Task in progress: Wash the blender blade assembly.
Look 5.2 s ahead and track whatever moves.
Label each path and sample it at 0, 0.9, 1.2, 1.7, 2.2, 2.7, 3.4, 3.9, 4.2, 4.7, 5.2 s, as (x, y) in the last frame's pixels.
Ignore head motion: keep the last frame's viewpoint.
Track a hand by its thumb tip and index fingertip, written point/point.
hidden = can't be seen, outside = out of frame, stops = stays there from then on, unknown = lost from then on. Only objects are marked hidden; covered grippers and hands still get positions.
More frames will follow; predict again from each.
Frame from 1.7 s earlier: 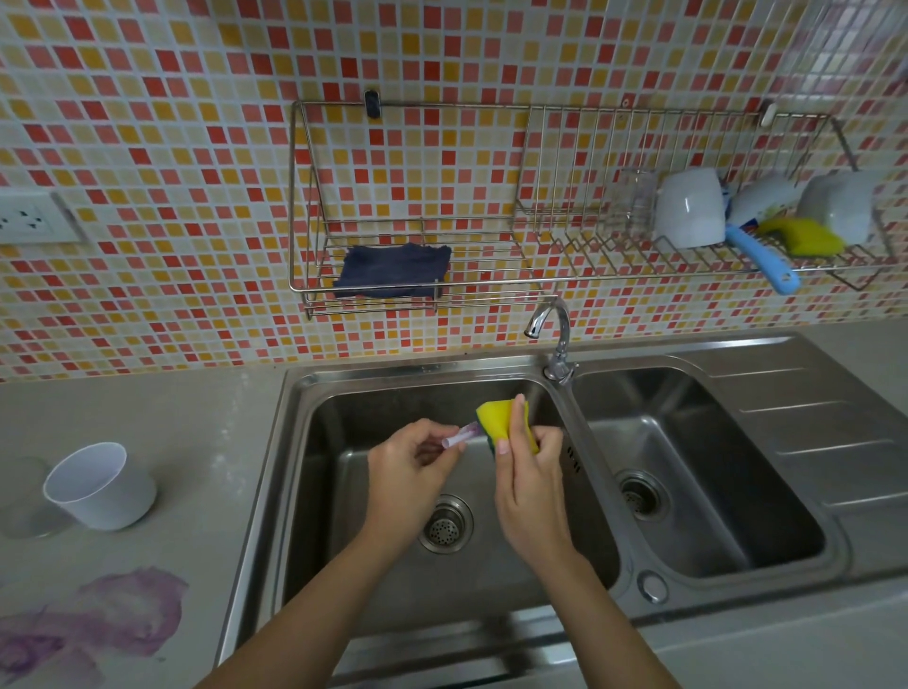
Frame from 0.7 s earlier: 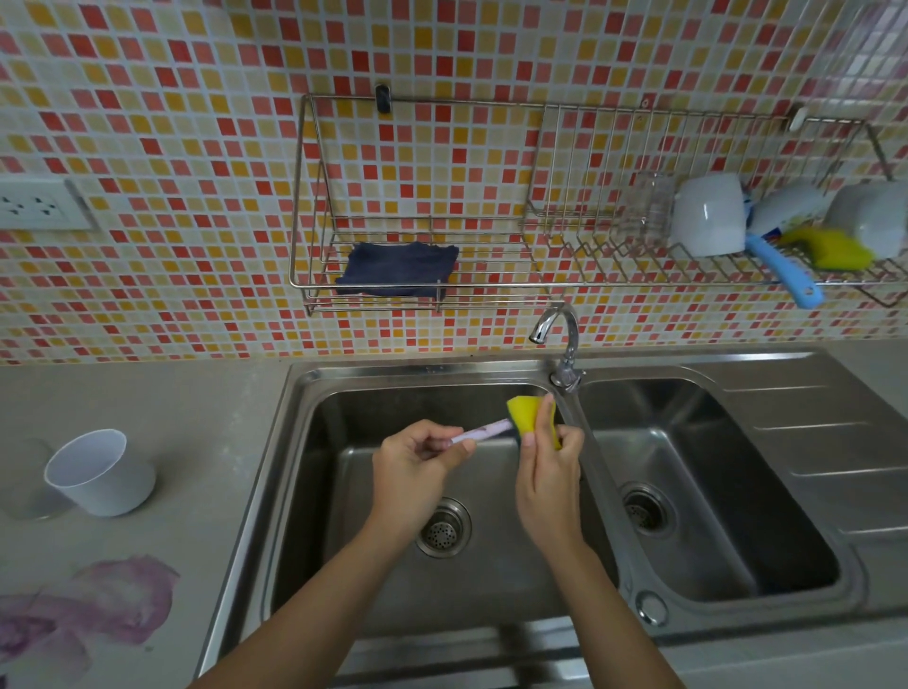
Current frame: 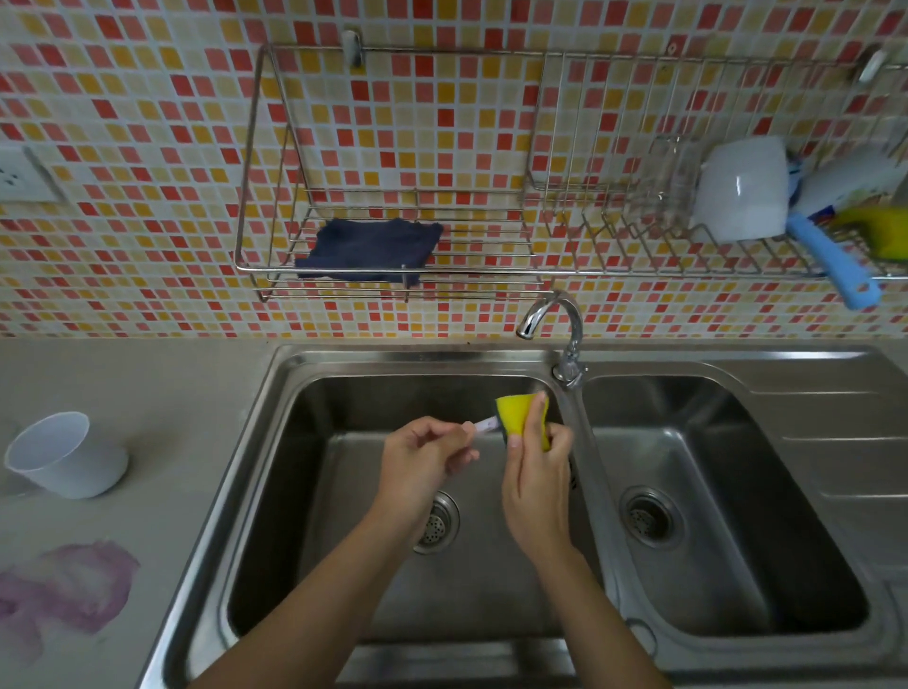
small white stick-shaped blade assembly: (475, 428) (448, 424) (464, 402) (501, 383) (512, 377) (521, 377) (522, 361) (512, 354) (527, 368) (512, 370) (506, 367)
yellow sponge with green scouring side: (519, 418) (550, 387) (559, 398) (525, 377) (538, 376) (547, 377) (547, 379) (567, 374) (561, 377) (543, 374) (528, 372)
left hand: (468, 429)/(467, 437) (428, 433)/(426, 442) (441, 409)/(439, 418) (497, 383)/(501, 389) (500, 379)/(506, 383) (516, 375)/(516, 373) (522, 352)/(521, 353) (524, 358)/(527, 359) (518, 364)/(517, 363) (505, 365)/(505, 369) (502, 361)/(503, 363)
right hand: (507, 434)/(545, 387) (544, 392)/(566, 361) (547, 405)/(575, 376) (531, 380)/(542, 351) (534, 380)/(547, 355) (546, 386)/(559, 359) (548, 388)/(568, 359) (561, 383)/(586, 356) (554, 384)/(579, 357) (545, 378)/(562, 354) (530, 375)/(547, 350)

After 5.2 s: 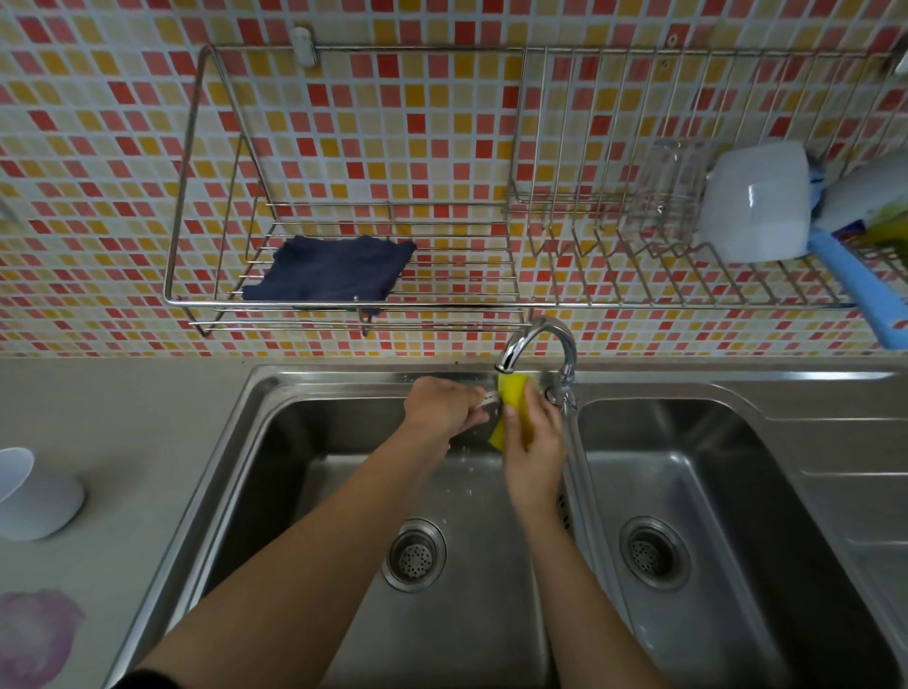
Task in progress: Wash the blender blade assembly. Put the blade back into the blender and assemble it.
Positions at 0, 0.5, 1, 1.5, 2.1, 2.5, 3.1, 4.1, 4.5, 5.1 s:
small white stick-shaped blade assembly: (487, 401) hidden hidden hidden (468, 400) (465, 444) (416, 465) (352, 410) (344, 474) (135, 498)
yellow sponge with green scouring side: (512, 405) (500, 410) (506, 407) (512, 414) (551, 402) (528, 444) (484, 420) (438, 266) stops
left hand: (482, 394)/(483, 396) (485, 400)/(485, 400) (491, 399)/(493, 393) (490, 394)/(492, 390) (471, 402)/(476, 394) (460, 431)/(465, 421) (425, 439)/(429, 415) (359, 410)/(341, 416) (350, 481)/(344, 468) (126, 486)/(126, 482)
right hand: (514, 409)/(534, 380) (510, 411)/(529, 382) (510, 412)/(525, 382) (500, 407)/(517, 388) (546, 398)/(562, 371) (529, 409)/(527, 438) (493, 382)/(485, 395) (427, 257)/(428, 233) (427, 462)/(425, 454) (281, 543)/(314, 505)

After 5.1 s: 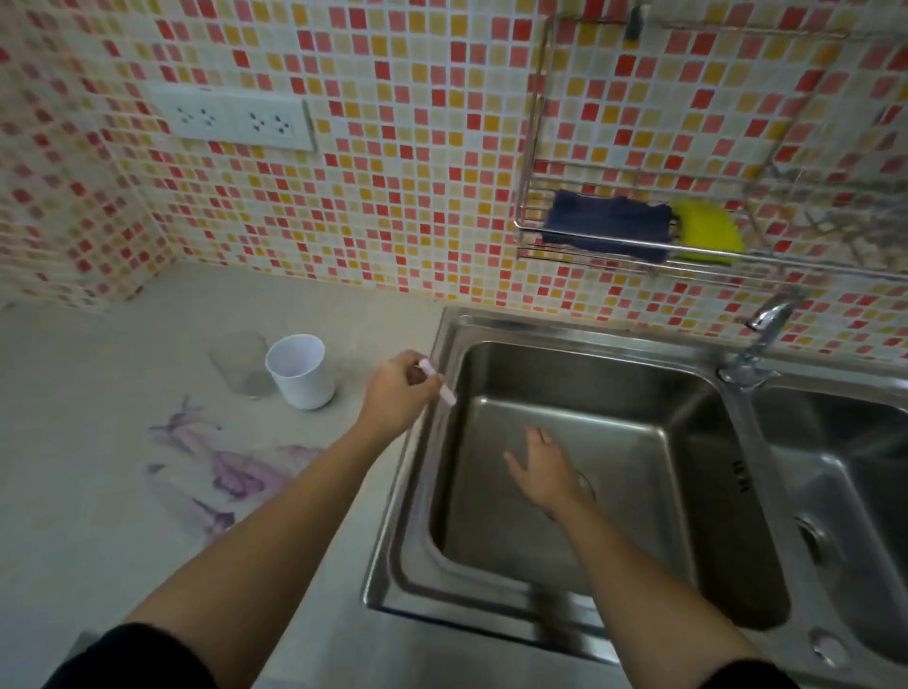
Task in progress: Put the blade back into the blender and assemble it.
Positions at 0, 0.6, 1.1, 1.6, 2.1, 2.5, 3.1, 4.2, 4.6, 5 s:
small white stick-shaped blade assembly: (437, 382) (279, 332) (294, 358) (302, 361) (328, 340) (371, 347) hidden hidden hidden hidden
white cylindrical blender body: (301, 372) (301, 372) (314, 375) (312, 372) (339, 367) (398, 370) (365, 355) (326, 350) stops
clear plastic blender cup: (243, 364) (243, 364) (243, 364) (243, 364) (258, 372) (326, 373) (321, 366) (312, 382) stops
left hand: (433, 372)/(429, 369) (276, 318)/(280, 327) (292, 344)/(297, 347) (258, 332)/(262, 303) (242, 347)/(258, 347) (304, 354)/(322, 356) (333, 395)/(325, 347) (333, 396)/(327, 356) stops
right hand: (502, 450)/(520, 427) (328, 403)/(364, 370) (282, 393)/(319, 357) (282, 399)/(323, 358) (305, 394)/(346, 360) (374, 405)/(409, 354) (350, 368)/(369, 315) (300, 357)/(329, 313) (289, 350)/(320, 313) (304, 363)/(330, 319)

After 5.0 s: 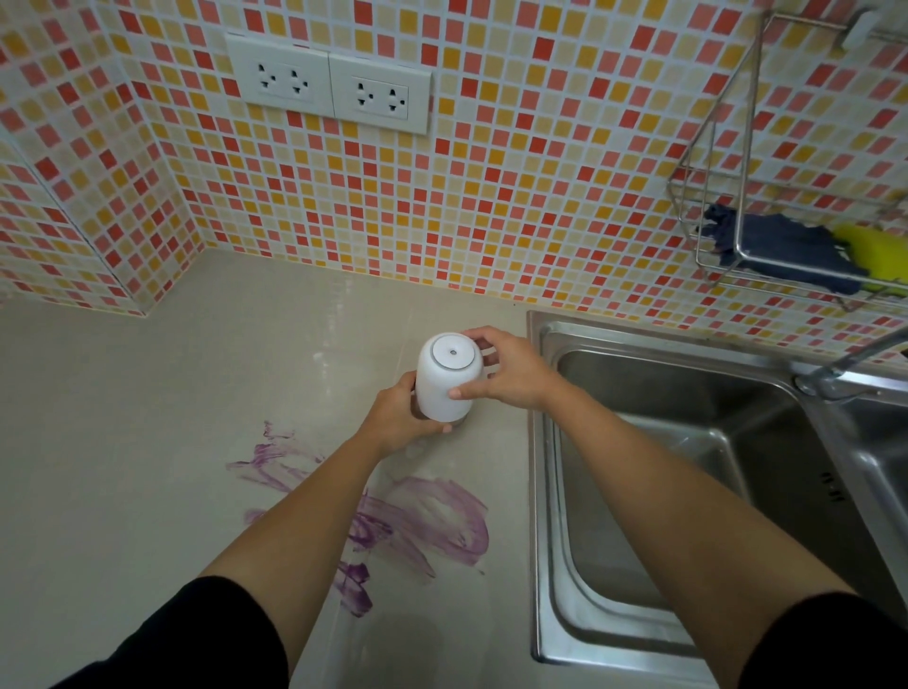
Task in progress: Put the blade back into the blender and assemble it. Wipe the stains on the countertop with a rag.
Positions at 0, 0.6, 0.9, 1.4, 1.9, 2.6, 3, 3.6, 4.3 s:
dark blue rag: (785, 249) (785, 249) (785, 249) (785, 249) (780, 252) outside (630, 252) (236, 540) (266, 404)
left hand: (453, 428)/(428, 375) (429, 436)/(416, 381) (382, 384)/(375, 335) (802, 170)/(805, 118) (751, 230)/(715, 227) outside (649, 165)/(650, 83) (187, 521)/(169, 462) (302, 408)/(295, 378)
right hand: (449, 393)/(461, 338) (435, 405)/(467, 363) (436, 397)/(472, 338) (858, 203)/(868, 171) (861, 260)/(858, 227) outside (662, 211)/(638, 180) (237, 501)/(226, 466) (502, 520)/(531, 482)

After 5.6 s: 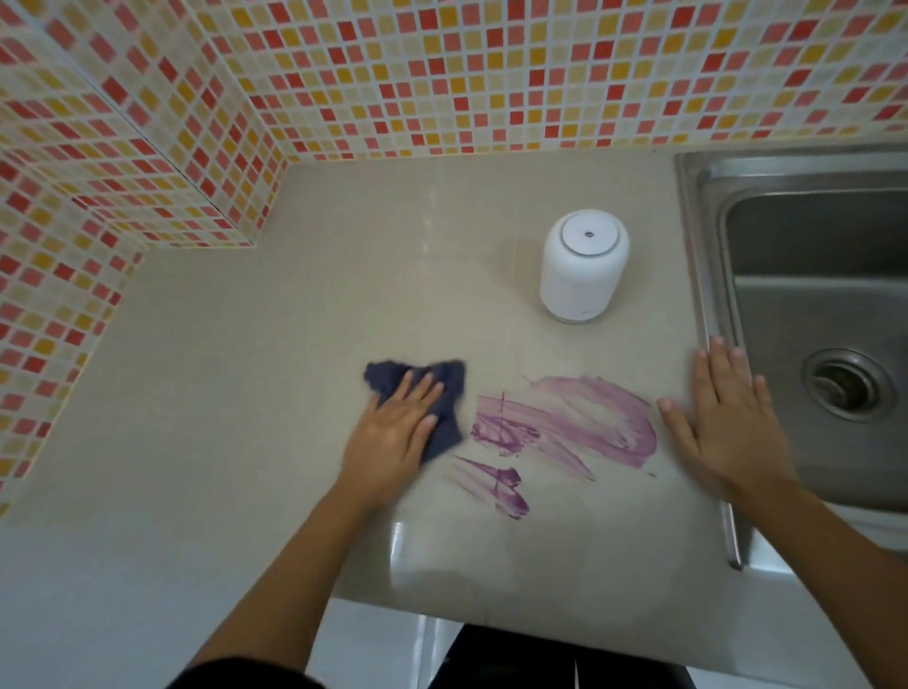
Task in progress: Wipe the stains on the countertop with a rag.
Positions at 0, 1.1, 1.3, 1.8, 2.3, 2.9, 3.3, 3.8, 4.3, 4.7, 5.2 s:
white cylindrical blender body: (583, 264) (583, 264) (583, 264) (583, 264) (583, 264) (615, 194) (665, 147) (660, 157) (568, 221) stops
dark blue rag: (418, 402) (461, 516) (491, 387) (423, 318) (383, 325) (416, 280) (530, 353) (619, 325) (456, 287) (413, 351) (608, 439)
left hand: (412, 411)/(414, 384) (480, 531)/(476, 492) (509, 395)/(498, 374) (452, 324)/(443, 306) (401, 329)/(392, 311) (440, 282)/(430, 265) (541, 367)/(544, 350) (616, 348)/(622, 331) (472, 296)/(469, 277) (430, 359)/(431, 340) (594, 460)/(603, 435)
right hand: (665, 402)/(704, 351) (677, 397)/(708, 348) (675, 396)/(704, 347) (684, 394)/(703, 347) (601, 332)/(653, 263) (586, 250)/(622, 184) (637, 213)/(676, 133) (627, 227)/(664, 156) (551, 273)/(579, 214) (610, 327)/(655, 251) (686, 520)/(732, 444)

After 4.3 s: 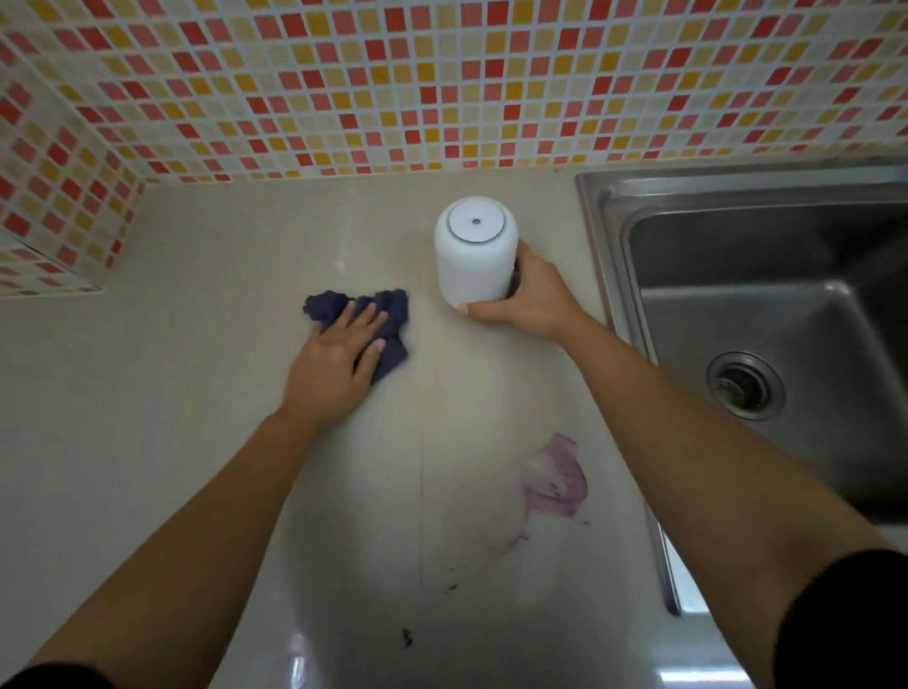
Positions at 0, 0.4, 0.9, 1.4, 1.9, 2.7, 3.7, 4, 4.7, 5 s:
dark blue rag: (360, 328) (314, 411) (537, 490) (566, 557) (607, 566) (565, 662) (251, 569) (400, 608) (299, 530) (391, 678)
left hand: (379, 338)/(376, 314) (333, 421)/(336, 393) (525, 520)/(532, 483) (586, 598)/(579, 548) (617, 622)/(607, 568) (591, 674)/(570, 614) (299, 570)/(290, 535) (436, 640)/(424, 585) (340, 543)/(334, 501) outside/(417, 665)
right hand: (463, 310)/(487, 243) (529, 366)/(566, 279) (623, 575)/(658, 478) (637, 615)/(668, 513) (664, 656)/(676, 537) (749, 661)/(740, 571) (540, 624)/(547, 534) (562, 613)/(579, 526) (559, 612)/(573, 522) (559, 625)/(569, 535)

